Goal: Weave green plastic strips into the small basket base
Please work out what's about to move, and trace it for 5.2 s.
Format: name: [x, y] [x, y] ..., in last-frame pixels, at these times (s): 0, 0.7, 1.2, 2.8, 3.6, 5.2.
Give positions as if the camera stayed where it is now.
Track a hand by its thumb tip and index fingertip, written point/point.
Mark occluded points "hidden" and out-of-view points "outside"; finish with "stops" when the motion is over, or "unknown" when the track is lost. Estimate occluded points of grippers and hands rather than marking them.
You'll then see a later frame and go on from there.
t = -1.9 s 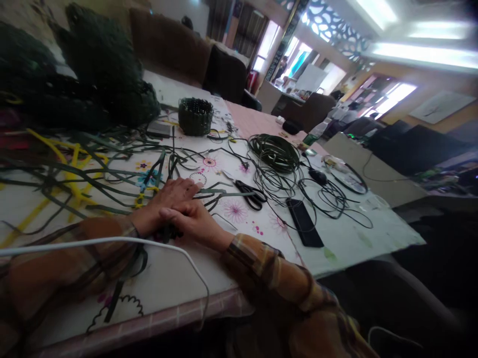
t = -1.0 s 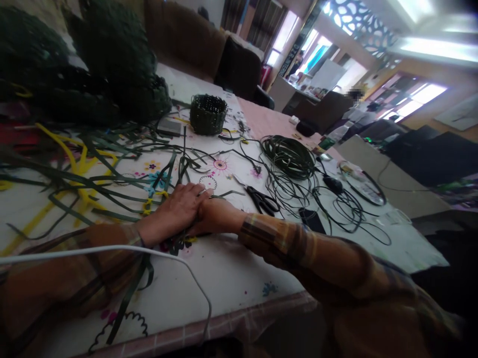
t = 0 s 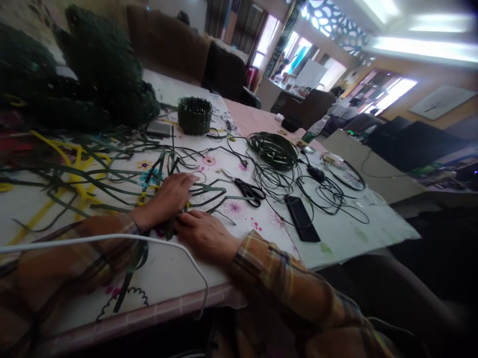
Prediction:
left hand: [189, 190]/[197, 180] [177, 218]/[165, 212] [173, 217]/[167, 212] [168, 211]/[160, 212] unknown
right hand: [175, 236]/[174, 230] [185, 237]/[176, 235] [171, 248]/[167, 234] [170, 225]/[167, 220] [159, 238]/[165, 231] [163, 241]/[163, 229]

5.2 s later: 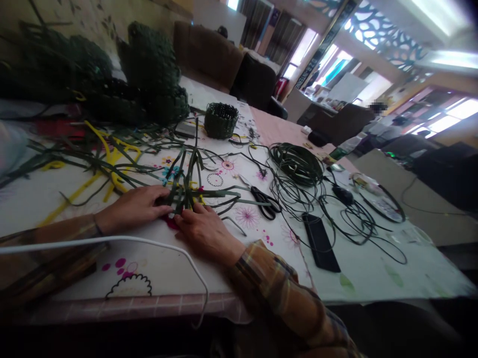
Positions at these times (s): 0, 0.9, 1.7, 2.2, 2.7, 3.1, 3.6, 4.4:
right hand: [174, 235]/[176, 224] [165, 226]/[165, 225] [171, 230]/[171, 234] [172, 229]/[171, 232] [173, 223]/[171, 227] [169, 225]/[165, 224] [170, 226]/[165, 226] [167, 228]/[162, 228]

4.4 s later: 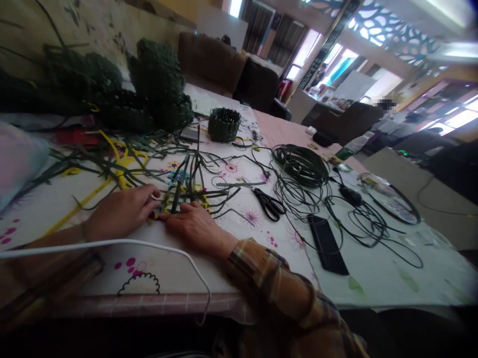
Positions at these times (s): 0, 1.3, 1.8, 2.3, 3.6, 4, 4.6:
woven green strip basket base: [184, 197] [181, 196] [183, 200] [180, 195] [194, 197] [200, 194] [200, 195]
left hand: [159, 201]/[157, 200] [161, 205]/[158, 201] [130, 214]/[136, 207] unknown
right hand: [174, 228]/[169, 228] [174, 238]/[181, 240] [213, 212]/[216, 221] [213, 211]/[210, 205] [210, 220]/[202, 218] [200, 225]/[201, 221] [205, 222]/[204, 225]

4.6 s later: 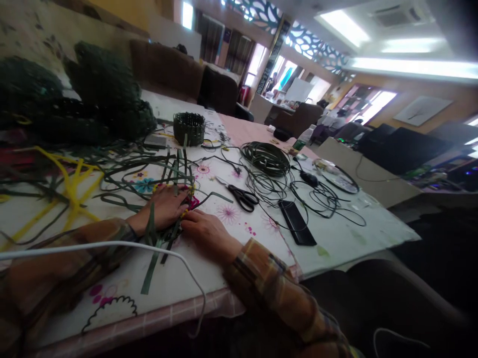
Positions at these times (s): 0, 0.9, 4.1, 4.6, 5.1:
right hand: [182, 228]/[181, 232] [185, 221]/[184, 224] [189, 206]/[195, 203] [189, 212]/[192, 211] [189, 214]/[197, 208]

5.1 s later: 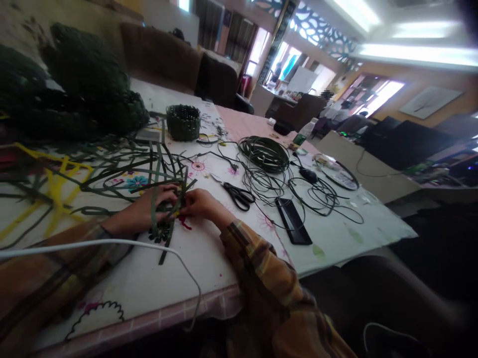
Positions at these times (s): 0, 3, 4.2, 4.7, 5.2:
left hand: [175, 213]/[174, 207] [177, 202]/[180, 202] [166, 227]/[166, 218] [168, 208]/[159, 213] [165, 205]/[167, 202]
right hand: [182, 214]/[190, 208] [170, 213]/[183, 210] [168, 213]/[179, 203] [165, 213]/[181, 203] [163, 214]/[182, 206]

